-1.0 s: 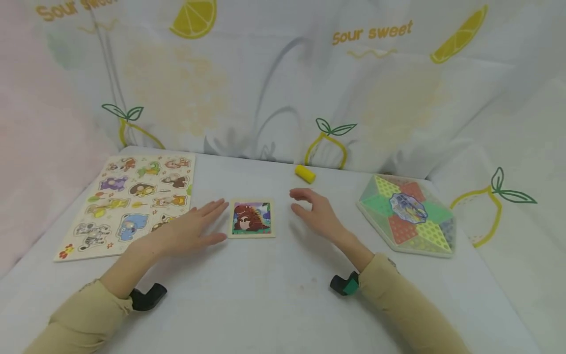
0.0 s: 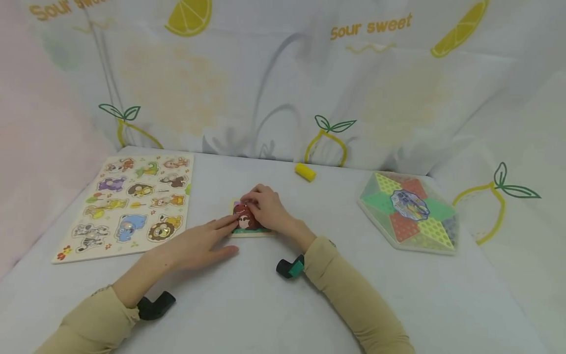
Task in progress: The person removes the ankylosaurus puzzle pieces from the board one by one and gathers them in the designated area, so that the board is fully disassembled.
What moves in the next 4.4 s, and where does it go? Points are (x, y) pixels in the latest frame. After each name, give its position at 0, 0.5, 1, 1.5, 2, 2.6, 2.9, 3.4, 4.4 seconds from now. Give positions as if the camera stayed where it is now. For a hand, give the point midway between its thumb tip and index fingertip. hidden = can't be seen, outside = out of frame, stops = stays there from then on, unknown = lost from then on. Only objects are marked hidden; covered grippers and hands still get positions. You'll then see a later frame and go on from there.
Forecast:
red and purple corner jigsaw piece: (239, 207) (239, 207) (239, 207) (238, 207) (239, 207) (240, 204) (240, 204) (242, 203) (258, 197)
right hand: (239, 204) (235, 206) (236, 206) (236, 205) (235, 205) (234, 203) (234, 203) (233, 202) (251, 194)

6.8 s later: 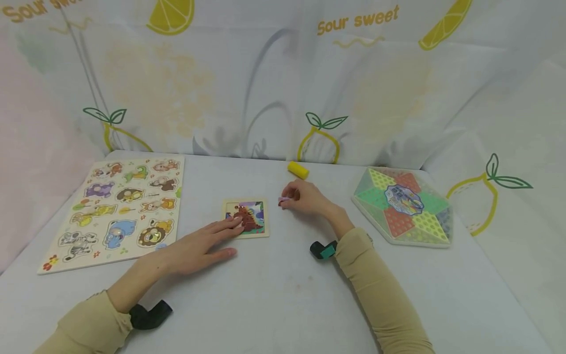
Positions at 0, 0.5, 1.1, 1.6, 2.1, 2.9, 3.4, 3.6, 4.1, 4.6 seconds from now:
right hand: (278, 201) (278, 200) (279, 199) (279, 199) (280, 198) (248, 185) (240, 197) (238, 205) stops

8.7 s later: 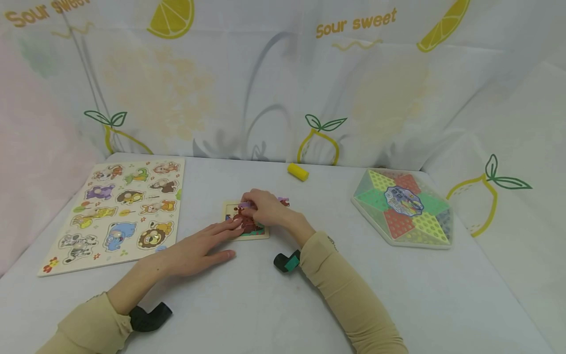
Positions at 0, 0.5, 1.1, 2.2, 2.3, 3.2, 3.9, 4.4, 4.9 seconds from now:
red and purple edge jigsaw piece: (244, 206) (244, 207) (254, 192) (303, 188) (305, 189) (304, 200) stops
right hand: (237, 210) (237, 209) (250, 192) (298, 187) (299, 188) (300, 200) stops

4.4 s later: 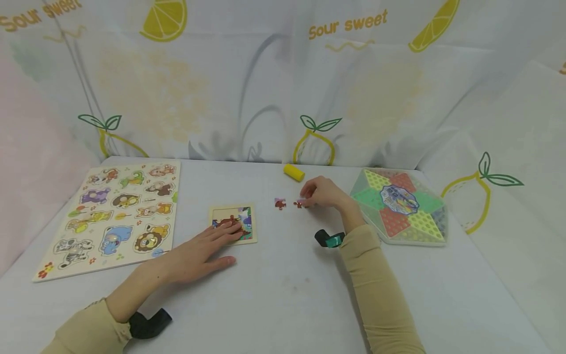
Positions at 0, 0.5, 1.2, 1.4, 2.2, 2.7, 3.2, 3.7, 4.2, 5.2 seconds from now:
right hand: (297, 201) (297, 203) (296, 202) (296, 203) (294, 202) (282, 188) (243, 197) (237, 209) stops

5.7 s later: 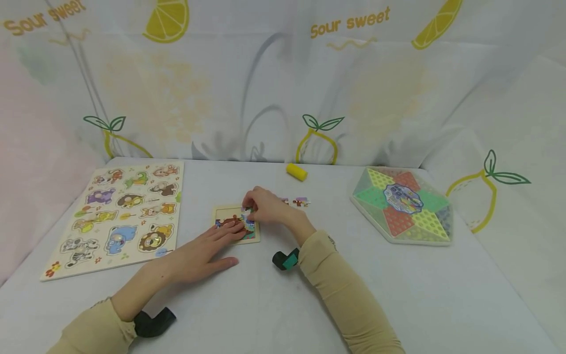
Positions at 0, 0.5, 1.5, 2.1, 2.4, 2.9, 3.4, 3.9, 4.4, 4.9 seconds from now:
white and blue corner jigsaw piece: (247, 212) (246, 211) (246, 210) (250, 201) (282, 192) (326, 193) (320, 201) stops
right hand: (240, 213) (240, 213) (238, 210) (243, 199) (274, 190) (320, 188) (315, 197) stops

